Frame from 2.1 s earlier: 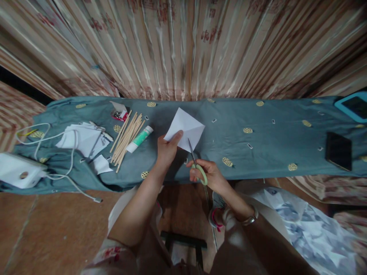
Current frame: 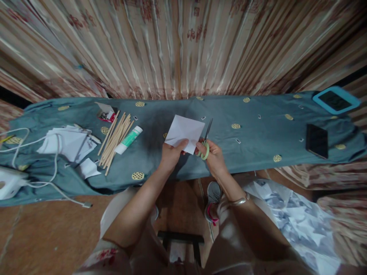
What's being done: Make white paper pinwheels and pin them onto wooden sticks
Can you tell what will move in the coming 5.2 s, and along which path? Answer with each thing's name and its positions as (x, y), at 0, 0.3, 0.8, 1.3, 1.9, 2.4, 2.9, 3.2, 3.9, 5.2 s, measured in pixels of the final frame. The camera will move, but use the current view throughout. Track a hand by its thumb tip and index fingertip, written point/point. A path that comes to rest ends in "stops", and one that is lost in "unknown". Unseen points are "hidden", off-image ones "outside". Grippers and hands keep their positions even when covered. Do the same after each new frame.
white paper square: (185, 134) (173, 126) (175, 127) (176, 127) (176, 127) (175, 127) (178, 128) (179, 128) stops
green-handled scissors: (205, 142) (194, 156) (190, 159) stops
left hand: (189, 140)/(185, 142) (178, 132)/(174, 134) (180, 133)/(178, 135) (180, 133)/(177, 134) (180, 133)/(177, 134) (180, 133)/(178, 135) (182, 137)/(179, 138) (182, 137)/(180, 138) stops
right hand: (195, 144)/(197, 145) (187, 162)/(186, 161) (184, 167)/(183, 167) (185, 166)/(184, 167) (183, 169)/(184, 167) (182, 170)/(184, 166) (183, 168)/(184, 165) stops

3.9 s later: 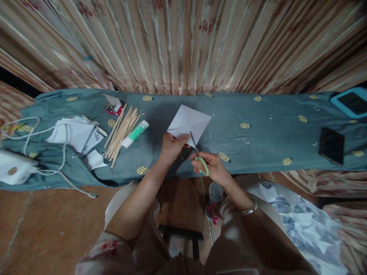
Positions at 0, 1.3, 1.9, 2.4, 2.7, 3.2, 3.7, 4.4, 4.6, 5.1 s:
white paper square: (189, 125) (189, 125) (189, 126) (189, 126) (188, 125) (184, 121) (187, 125) (206, 138) (208, 136) (213, 133)
green-handled scissors: (198, 155) (198, 155) (197, 155) (197, 155) (198, 155) (196, 157) (224, 139) (230, 126) (234, 123) (240, 124)
left hand: (191, 136)/(189, 136) (191, 136)/(189, 136) (192, 136)/(189, 136) (192, 136)/(190, 137) (191, 136)/(189, 136) (187, 132)/(184, 132) (188, 135)/(185, 132) (200, 147)/(198, 147) (199, 145)/(198, 146) (198, 143)/(196, 146)
right hand: (189, 164)/(191, 161) (189, 163)/(191, 161) (189, 163)/(191, 162) (188, 164)/(191, 161) (188, 164)/(191, 161) (189, 168)/(191, 165) (215, 140)/(213, 141) (214, 128)/(220, 125) (218, 126)/(223, 124) (224, 125)/(229, 123)

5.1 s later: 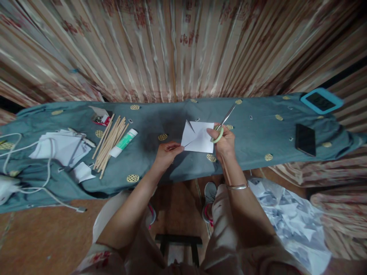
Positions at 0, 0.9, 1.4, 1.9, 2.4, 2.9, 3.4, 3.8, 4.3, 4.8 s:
white paper square: (198, 137) (189, 134) (159, 127) (162, 127) (164, 128) stops
green-handled scissors: (221, 127) (211, 129) (185, 154) (183, 159) stops
right hand: (207, 129)/(212, 127) (198, 129)/(203, 130) (182, 157)/(177, 158) (179, 166)/(176, 165) (178, 165)/(176, 165) (177, 166)/(177, 165) (177, 167)/(177, 166) stops

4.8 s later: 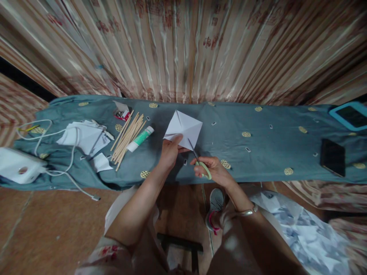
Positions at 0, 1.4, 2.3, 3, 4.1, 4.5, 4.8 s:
white paper square: (183, 130) (185, 131) (185, 133) (185, 133) (186, 136) (200, 151) (203, 151)
green-handled scissors: (198, 160) (199, 160) (198, 160) (198, 159) (223, 147) (224, 141) (223, 139)
left hand: (183, 135)/(184, 137) (187, 138)/(186, 139) (187, 139)/(186, 141) (187, 139)/(185, 141) (186, 140)/(185, 139) (196, 153)/(197, 152) (201, 154)/(200, 154)
right hand: (192, 170)/(192, 167) (192, 171)/(193, 167) (191, 169)/(193, 167) (190, 168)/(194, 168) (212, 150)/(213, 149) (209, 145)/(214, 138) (208, 143)/(215, 138)

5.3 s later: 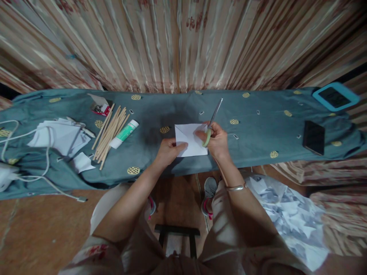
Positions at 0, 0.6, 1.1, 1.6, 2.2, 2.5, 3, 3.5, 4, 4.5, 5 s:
white paper square: (191, 140) (199, 133) (208, 126) (186, 133) (160, 117) (163, 118) (164, 119) (163, 119) (162, 118) (166, 121) (169, 123)
green-handled scissors: (209, 128) (220, 125) (231, 121) (208, 126) (179, 156) (179, 156) (180, 155) (180, 155) (180, 155) (181, 154) (182, 152)
left hand: (188, 145)/(187, 146) (188, 143)/(186, 146) (191, 144)/(188, 143) (192, 140)/(187, 137) (165, 125)/(162, 123) (168, 126)/(164, 124) (169, 126)/(165, 125) (168, 126)/(164, 124) (168, 126)/(163, 125) (171, 131)/(168, 129) (174, 131)/(170, 131)
right hand: (195, 132)/(203, 127) (205, 127)/(212, 124) (216, 122)/(224, 121) (194, 126)/(199, 127) (172, 164)/(175, 163) (171, 165)/(175, 163) (171, 164)/(175, 162) (171, 165)/(176, 162) (171, 164)/(176, 162) (172, 164)/(177, 161) (173, 161)/(177, 160)

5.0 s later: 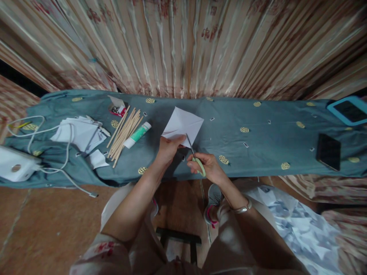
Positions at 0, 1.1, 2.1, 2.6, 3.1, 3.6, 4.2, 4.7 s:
white paper square: (183, 127) (185, 129) (184, 128) (178, 126) (198, 141) (198, 149) stops
green-handled scissors: (195, 157) (195, 156) (195, 156) (213, 156) (230, 142) stops
green and white glue stick: (138, 134) (138, 134) (138, 134) (138, 134) (138, 134) (138, 134) (139, 134) (193, 144)
left hand: (188, 135)/(183, 135) (189, 138)/(185, 140) (189, 138)/(184, 140) (183, 134)/(180, 133) (197, 150)/(194, 150) (190, 146)/(188, 139) (139, 140)/(137, 132) (190, 146)/(191, 149)
right hand: (185, 164)/(188, 163) (187, 164)/(190, 165) (186, 164)/(190, 165) (207, 162)/(211, 156) (231, 148)/(232, 142) (199, 147)/(198, 143) (202, 145)/(200, 136) (196, 146)/(189, 145)

